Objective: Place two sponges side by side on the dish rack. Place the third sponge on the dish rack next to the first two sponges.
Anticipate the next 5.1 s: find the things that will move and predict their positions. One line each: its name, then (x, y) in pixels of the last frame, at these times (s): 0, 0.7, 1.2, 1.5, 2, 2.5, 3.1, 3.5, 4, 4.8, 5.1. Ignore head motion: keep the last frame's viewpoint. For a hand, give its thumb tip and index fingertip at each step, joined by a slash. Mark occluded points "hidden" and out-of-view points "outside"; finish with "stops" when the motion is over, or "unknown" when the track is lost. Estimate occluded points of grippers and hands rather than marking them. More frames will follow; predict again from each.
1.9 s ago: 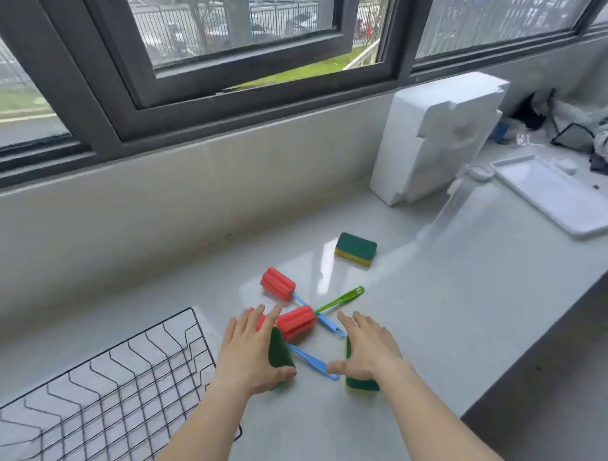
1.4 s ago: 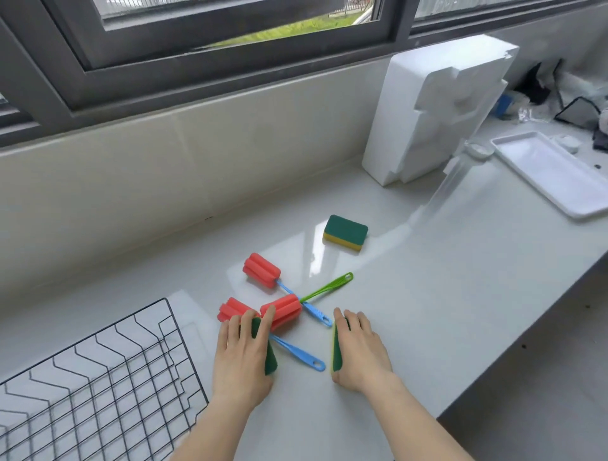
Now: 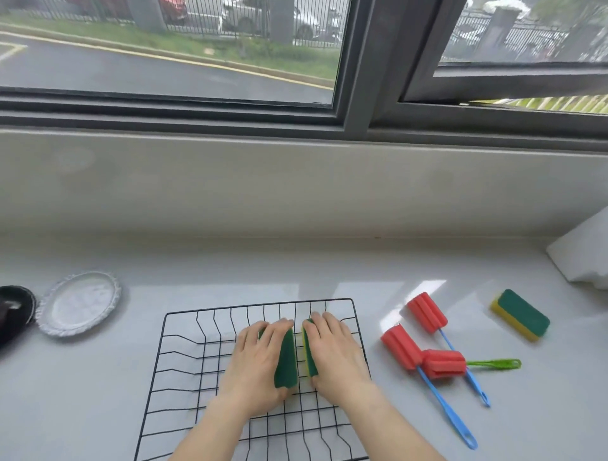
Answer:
green and yellow sponge: (280, 357) (302, 348) (298, 347) stops
green and yellow sponge: (314, 350) (324, 346) (324, 347) (324, 346) (325, 346) stops
green and yellow sponge: (521, 315) (521, 315) (521, 315) (521, 315) (521, 315) (521, 315) (523, 312) (516, 317) (504, 301) (359, 295) (285, 311)
left hand: (292, 389)/(290, 324) (300, 375)/(301, 332) (291, 372)/(293, 328) (293, 369)/(294, 323) (303, 366)/(297, 319) (375, 333)/(357, 286) (525, 296)/(493, 274) (540, 289)/(508, 282) (531, 287)/(505, 270) (365, 298)/(333, 272) (281, 321)/(264, 296)
right hand: (319, 365)/(308, 320) (319, 371)/(318, 321) (327, 370)/(323, 336) (328, 367)/(323, 334) (321, 364)/(324, 328) (397, 336)/(409, 307) (561, 317)/(566, 313) (568, 333)/(580, 329) (562, 314)/(557, 311) (379, 314)/(381, 303) (304, 327)/(310, 317)

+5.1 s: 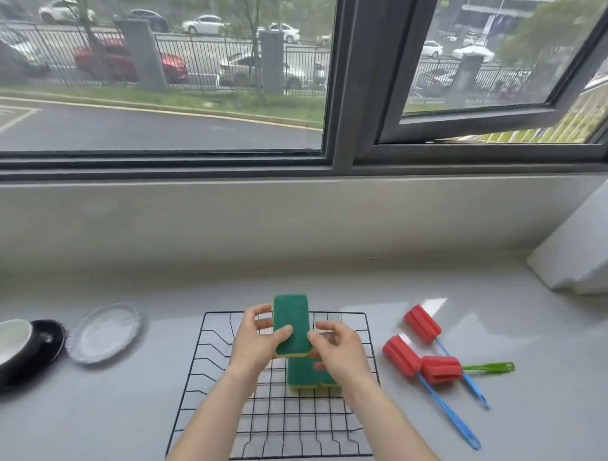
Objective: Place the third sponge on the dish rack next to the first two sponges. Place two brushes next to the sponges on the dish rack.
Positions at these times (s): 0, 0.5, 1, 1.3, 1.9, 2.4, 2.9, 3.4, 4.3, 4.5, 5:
green and yellow sponge: (292, 325) (271, 358) (273, 358) (275, 358) (276, 355) (269, 356) stops
red sponge brush with blue handle: (425, 383) (425, 383) (425, 383) (425, 383) (425, 383) (425, 383) (425, 383) (425, 383) (397, 347) (364, 346) (272, 402)
red sponge brush with green handle: (465, 368) (465, 368) (465, 368) (465, 368) (465, 368) (465, 368) (465, 368) (465, 368) (427, 334) (396, 325) (297, 349)
left hand: (290, 330)/(274, 310) (266, 360)/(254, 348) (270, 355)/(258, 350) (275, 361)/(268, 342) (277, 394)/(286, 353) (299, 371)/(294, 333) (406, 352)/(404, 326) (411, 364)/(425, 334) (390, 352)/(388, 330) (354, 354)/(351, 331) (248, 416)/(244, 390)
right hand: (310, 334)/(314, 326) (304, 371)/(306, 339) (307, 377)/(306, 347) (307, 380)/(308, 349) (312, 378)/(307, 345) (324, 366)/(323, 336) (452, 360)/(443, 342) (498, 383)/(476, 355) (466, 351)/(453, 343) (433, 340)/(420, 332) (323, 356)/(314, 353)

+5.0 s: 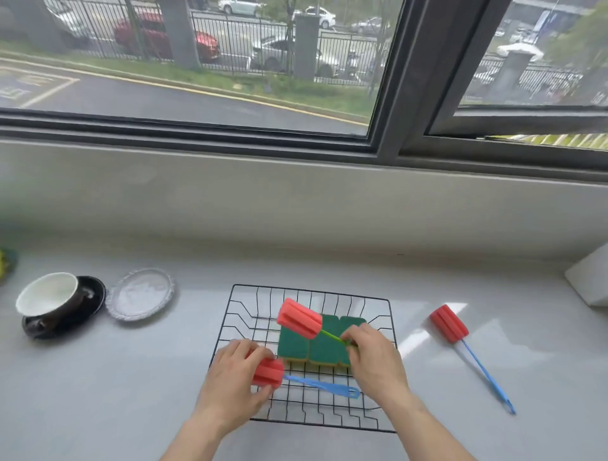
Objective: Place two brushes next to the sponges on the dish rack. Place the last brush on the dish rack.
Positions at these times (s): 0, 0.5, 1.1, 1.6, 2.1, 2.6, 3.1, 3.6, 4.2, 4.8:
red sponge brush with blue handle: (295, 379) (290, 395) (287, 391) stops
red sponge brush with green handle: (324, 332) (301, 346) (283, 364) stops
red sponge brush with blue handle: (467, 349) (467, 349) (467, 349) (467, 349) (467, 349) (467, 349) (467, 349) (467, 349) (470, 332) (367, 291)
left hand: (276, 388)/(273, 363) (260, 386)/(262, 374) (238, 395)/(253, 365) (256, 380)/(264, 365) (256, 373)/(266, 356) (321, 339)/(327, 325) (460, 337)/(453, 322) (500, 368)/(504, 361) (495, 348)/(477, 334) (343, 289)/(343, 272)
right hand: (352, 341)/(342, 337) (330, 353)/(320, 349) (328, 366)/(303, 355) (313, 374)/(302, 367) (309, 379)/(300, 365) (371, 340)/(367, 334) (494, 354)/(494, 337) (506, 371)/(495, 352) (486, 356)/(480, 334) (382, 314)/(372, 295)

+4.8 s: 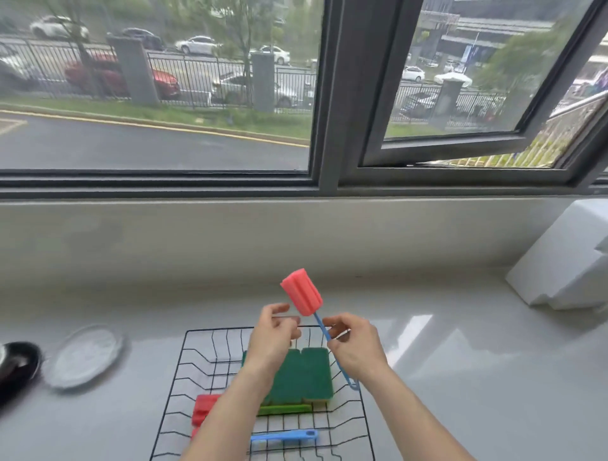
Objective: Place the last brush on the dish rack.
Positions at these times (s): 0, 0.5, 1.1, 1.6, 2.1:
red sponge brush with blue handle: (319, 321) (245, 379) (238, 418) (241, 422) (244, 422)
left hand: (292, 325)/(292, 307) (202, 369)/(203, 344) (190, 433)/(194, 405) (203, 438)/(205, 403) (205, 437)/(204, 402)
right hand: (334, 344)/(323, 326) (277, 385)/(254, 379) (270, 421)/(247, 412) (270, 414)/(263, 400) (295, 416)/(305, 410)

